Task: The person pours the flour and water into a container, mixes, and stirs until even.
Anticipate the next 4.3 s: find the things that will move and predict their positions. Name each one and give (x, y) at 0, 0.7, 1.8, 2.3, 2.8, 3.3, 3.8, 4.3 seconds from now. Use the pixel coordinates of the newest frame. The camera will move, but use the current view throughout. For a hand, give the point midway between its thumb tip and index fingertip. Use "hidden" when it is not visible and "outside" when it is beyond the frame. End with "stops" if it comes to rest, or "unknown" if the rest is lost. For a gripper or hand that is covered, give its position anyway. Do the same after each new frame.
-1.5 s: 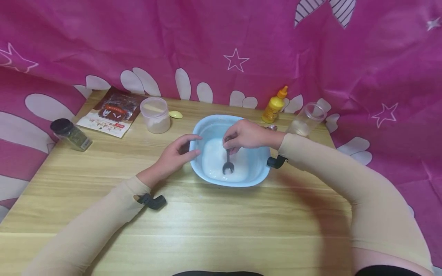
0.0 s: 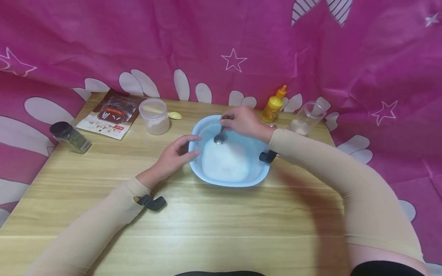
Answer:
metal stirring spoon: (222, 133) (234, 153) (220, 148) (228, 151) (230, 150) (229, 148) (229, 149) (231, 145)
right hand: (215, 124) (225, 139) (214, 136) (220, 138) (222, 136) stops

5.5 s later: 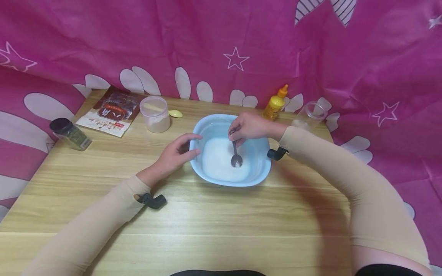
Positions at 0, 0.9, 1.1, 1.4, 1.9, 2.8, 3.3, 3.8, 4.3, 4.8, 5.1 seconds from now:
metal stirring spoon: (235, 152) (217, 156) (218, 139) (230, 131) (210, 151) (243, 140) (219, 137) (234, 142) (225, 150) (222, 149) (236, 144)
right hand: (224, 139) (211, 142) (213, 128) (222, 121) (204, 142) (231, 132) (213, 131) (226, 130) (219, 136) (218, 135) (228, 131)

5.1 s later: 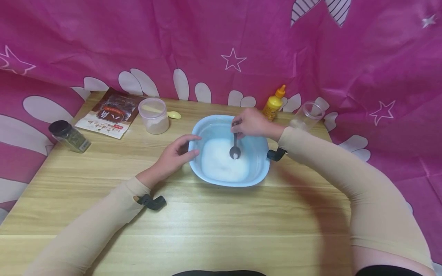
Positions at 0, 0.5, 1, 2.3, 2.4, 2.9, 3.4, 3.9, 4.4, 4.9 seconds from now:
metal stirring spoon: (235, 144) (233, 151) (221, 133) (223, 131) (217, 134) (220, 162) (240, 145) (220, 142) (234, 141) (232, 153)
right hand: (226, 131) (224, 137) (213, 124) (214, 124) (210, 125) (212, 149) (228, 134) (215, 131) (225, 129) (223, 139)

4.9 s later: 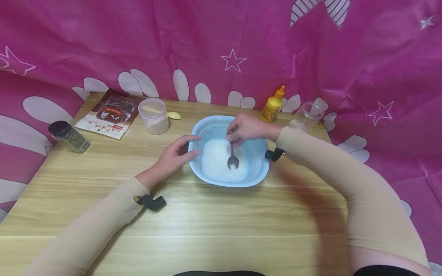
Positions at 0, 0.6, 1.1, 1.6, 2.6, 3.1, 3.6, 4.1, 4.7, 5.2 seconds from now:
metal stirring spoon: (232, 153) (219, 140) (235, 146) (220, 146) (221, 134) (220, 163) (243, 158) (217, 161) (234, 144) (228, 137)
right hand: (223, 139) (214, 128) (225, 132) (215, 134) (215, 124) (212, 152) (232, 148) (209, 149) (223, 134) (222, 127)

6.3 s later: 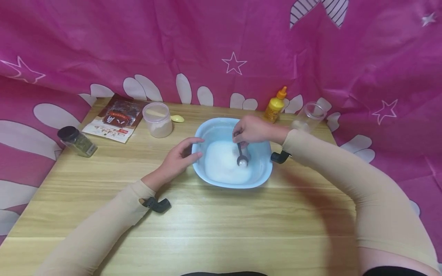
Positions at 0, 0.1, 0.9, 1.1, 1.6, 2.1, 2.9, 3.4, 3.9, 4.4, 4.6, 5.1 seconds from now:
metal stirring spoon: (240, 153) (234, 158) (237, 157) (225, 157) (235, 134) (233, 162) (221, 136) (215, 143) (224, 164) (243, 149) (238, 140) (218, 144)
right hand: (229, 141) (224, 145) (226, 145) (218, 144) (227, 128) (222, 150) (216, 125) (212, 132) (216, 152) (231, 138) (227, 131) (213, 135)

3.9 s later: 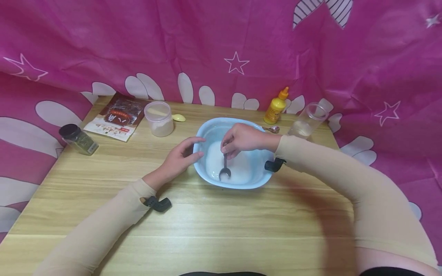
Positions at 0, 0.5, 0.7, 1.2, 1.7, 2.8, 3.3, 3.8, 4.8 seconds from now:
metal stirring spoon: (225, 164) (244, 149) (240, 139) (219, 144) (240, 142) (230, 140) (237, 138) (217, 141) (245, 144)
right hand: (217, 152) (232, 138) (229, 131) (215, 135) (231, 132) (225, 129) (229, 127) (213, 131) (234, 134)

